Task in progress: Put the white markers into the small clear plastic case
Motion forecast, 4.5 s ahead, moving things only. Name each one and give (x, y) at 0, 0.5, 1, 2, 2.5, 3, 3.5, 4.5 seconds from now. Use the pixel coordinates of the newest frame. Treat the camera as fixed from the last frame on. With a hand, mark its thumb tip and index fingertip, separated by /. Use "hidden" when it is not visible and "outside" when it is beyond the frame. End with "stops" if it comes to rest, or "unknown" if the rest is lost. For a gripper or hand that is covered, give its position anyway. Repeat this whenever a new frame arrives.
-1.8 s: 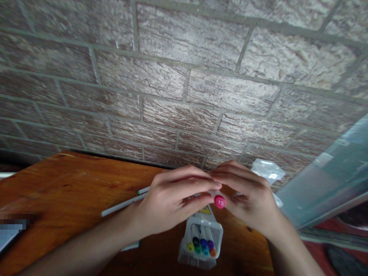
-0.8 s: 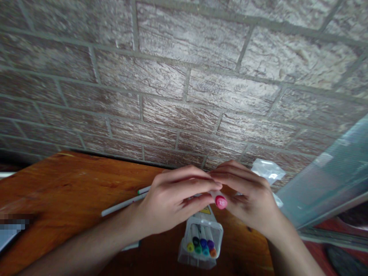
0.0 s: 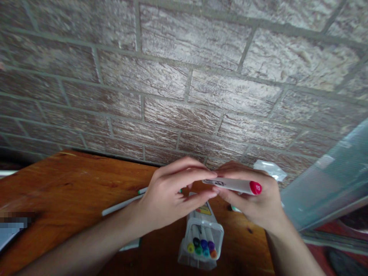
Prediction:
white marker with pink-red end: (225, 184) (223, 182) (220, 184) (218, 188) (217, 190) (216, 191) (217, 190) (199, 164)
left hand: (213, 190)/(219, 178) (214, 190)/(217, 175) (213, 192)/(216, 178) (217, 196)/(218, 183) (216, 195)/(218, 187) (216, 195)/(218, 187) (217, 195)/(220, 186) (205, 171)/(202, 167)
right hand: (215, 189)/(213, 184) (214, 189)/(211, 182) (211, 189)/(209, 185) (211, 192)/(207, 188) (209, 193)/(205, 189) (209, 194)/(206, 193) (207, 195)/(207, 191) (204, 192)/(200, 184)

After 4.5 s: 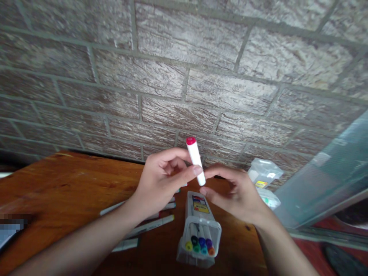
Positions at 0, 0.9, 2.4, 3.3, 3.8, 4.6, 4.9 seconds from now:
white marker with pink-red end: (197, 163) (211, 162) (213, 188) (214, 191) (214, 189) (213, 185) (214, 186)
left hand: (202, 169)/(199, 166) (203, 169)/(200, 163) (220, 201)/(215, 207) (220, 203)/(213, 210) (220, 200)/(210, 207) (214, 194)/(209, 201) (214, 194)/(208, 201)
right hand: (201, 190)/(198, 182) (231, 165)/(232, 159) (220, 188)/(223, 183) (224, 187)/(228, 184) (226, 187)/(224, 177) (230, 189)/(222, 176) (228, 194)/(223, 176)

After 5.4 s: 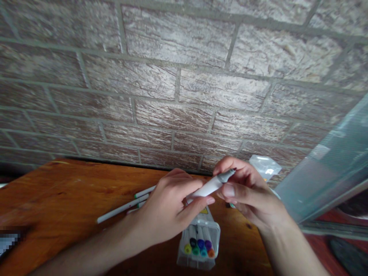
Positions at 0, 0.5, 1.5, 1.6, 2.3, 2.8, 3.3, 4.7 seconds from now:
right hand: (223, 189)/(218, 176) (223, 190)/(218, 175) (226, 188)/(226, 177) (226, 186)/(225, 176) (224, 178)/(219, 170) (226, 173)/(220, 171) (225, 176)/(221, 171) (227, 177)/(222, 171)

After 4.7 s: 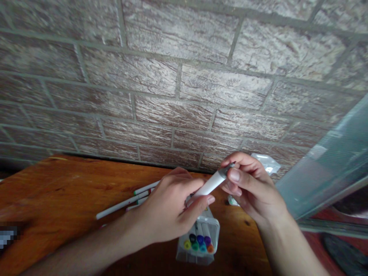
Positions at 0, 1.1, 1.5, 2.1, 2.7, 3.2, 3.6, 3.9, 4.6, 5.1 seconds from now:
white marker with pink-red end: (210, 186) (206, 222) (208, 238) (211, 254) outside (208, 240) (201, 236) (201, 235) hidden hidden
left hand: (210, 195)/(206, 203) (192, 226)/(198, 218) (187, 235)/(191, 226) (184, 238)/(192, 230) (175, 223)/(182, 215) (176, 225)/(184, 218) (177, 226)/(186, 218) (176, 228)/(187, 218) (174, 222)/(184, 214) (169, 205)/(172, 208)
right hand: (229, 173)/(224, 167) (228, 229)/(223, 213) (226, 250)/(226, 243) (226, 266)/(222, 268) outside (210, 243)/(206, 240) (208, 241)/(204, 241) (208, 242)/(204, 241) (227, 236)/(225, 232) (216, 199)/(220, 213)

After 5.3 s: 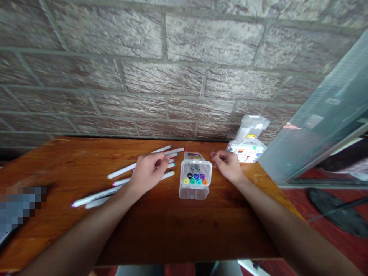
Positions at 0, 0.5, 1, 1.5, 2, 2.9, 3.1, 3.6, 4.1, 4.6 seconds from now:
left hand: (168, 158)/(161, 171) (164, 162)/(150, 171) (158, 159)/(145, 168) (157, 156)/(146, 163) (145, 149)/(133, 159) (153, 154)/(140, 162) (154, 156)/(142, 162) (161, 159)/(149, 167) (181, 173)/(189, 151) (187, 172)/(191, 156)
right hand: (211, 153)/(217, 165) (210, 155)/(218, 165) (211, 153)/(224, 160) (204, 155)/(207, 155) (207, 155)/(213, 157) unknown

